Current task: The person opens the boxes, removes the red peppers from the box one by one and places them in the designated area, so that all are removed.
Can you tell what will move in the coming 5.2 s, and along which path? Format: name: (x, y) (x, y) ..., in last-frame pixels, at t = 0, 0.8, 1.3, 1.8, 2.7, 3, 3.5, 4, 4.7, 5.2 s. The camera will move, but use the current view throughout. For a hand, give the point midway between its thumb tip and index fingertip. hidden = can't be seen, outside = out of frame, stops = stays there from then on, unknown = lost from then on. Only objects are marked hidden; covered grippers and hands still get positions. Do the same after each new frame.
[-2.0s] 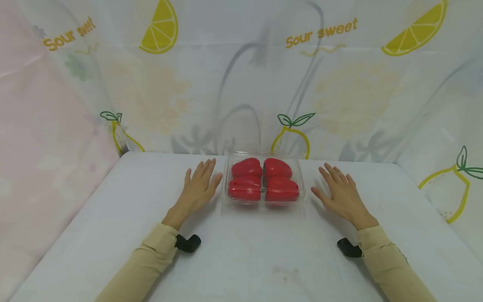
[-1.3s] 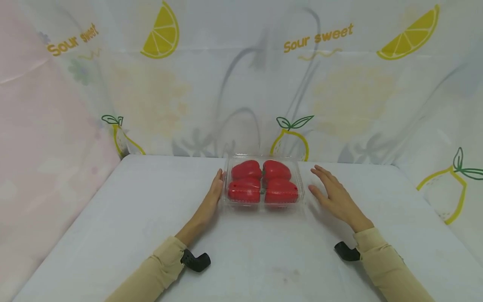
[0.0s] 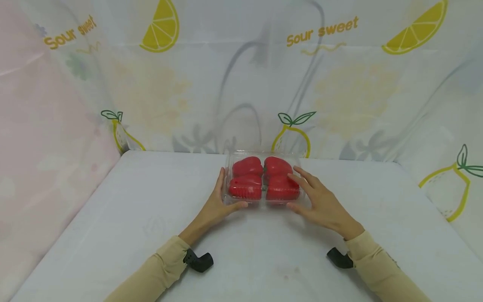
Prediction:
right hand: (285, 191) (285, 192) (286, 193) (288, 195) (290, 194) (291, 194) (291, 194) (294, 194) (301, 177) (308, 157)

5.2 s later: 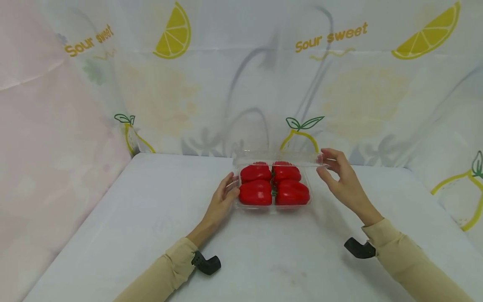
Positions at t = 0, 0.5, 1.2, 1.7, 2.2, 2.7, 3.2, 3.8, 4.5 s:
clear plastic clamshell box: (275, 180) (275, 174) (275, 170) stops
right hand: (316, 161) (314, 147) (308, 143) (304, 145) (305, 153) (306, 167) (300, 183) (289, 195) (286, 202)

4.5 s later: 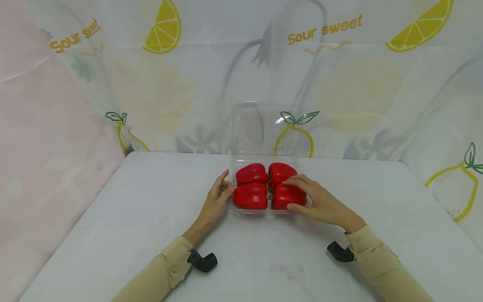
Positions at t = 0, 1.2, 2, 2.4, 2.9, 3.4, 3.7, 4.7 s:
red bell pepper: (289, 196) (290, 196) (290, 193) (292, 191) (293, 188) (295, 184) (296, 182) (305, 173)
right hand: (281, 198) (284, 192) (286, 189) (289, 188) (292, 185) (295, 181) (297, 179) (306, 170)

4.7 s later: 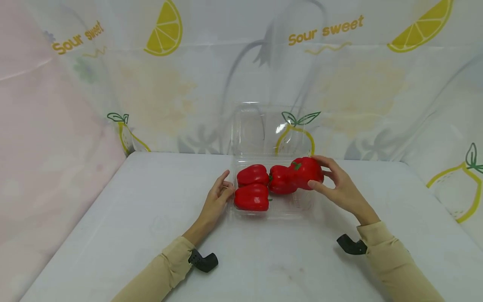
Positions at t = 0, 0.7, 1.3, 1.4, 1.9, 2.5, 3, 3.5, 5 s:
red bell pepper: (306, 174) (318, 168) (326, 167) (326, 167) (326, 168) (322, 169) stops
right hand: (307, 171) (320, 161) (328, 158) (329, 158) (328, 160) (323, 159) (324, 159) (327, 166) (309, 163)

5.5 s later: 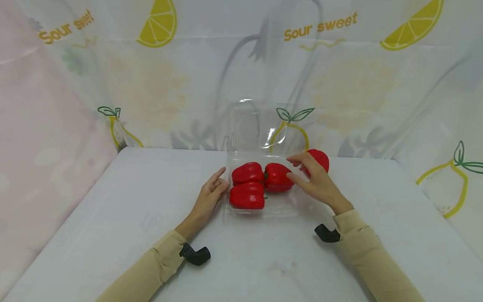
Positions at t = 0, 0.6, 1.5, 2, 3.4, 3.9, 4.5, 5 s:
red bell pepper: (279, 177) (280, 177) (279, 177) (281, 175) (285, 166) (289, 162) (301, 155) (313, 148)
right hand: (284, 169) (271, 179) (270, 181) (271, 180) (276, 171) (282, 165) (297, 155) (312, 146)

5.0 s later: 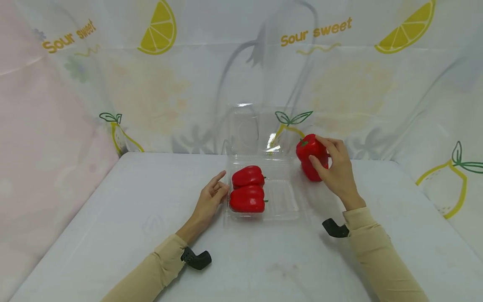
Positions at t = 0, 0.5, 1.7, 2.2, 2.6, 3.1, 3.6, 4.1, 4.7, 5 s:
red bell pepper: (312, 150) (321, 148) (341, 154) (344, 157) (345, 161) (342, 166) (338, 164) stops
right hand: (310, 148) (322, 143) (348, 143) (351, 146) (352, 150) (349, 155) (345, 161) (344, 163) (348, 163) (351, 160)

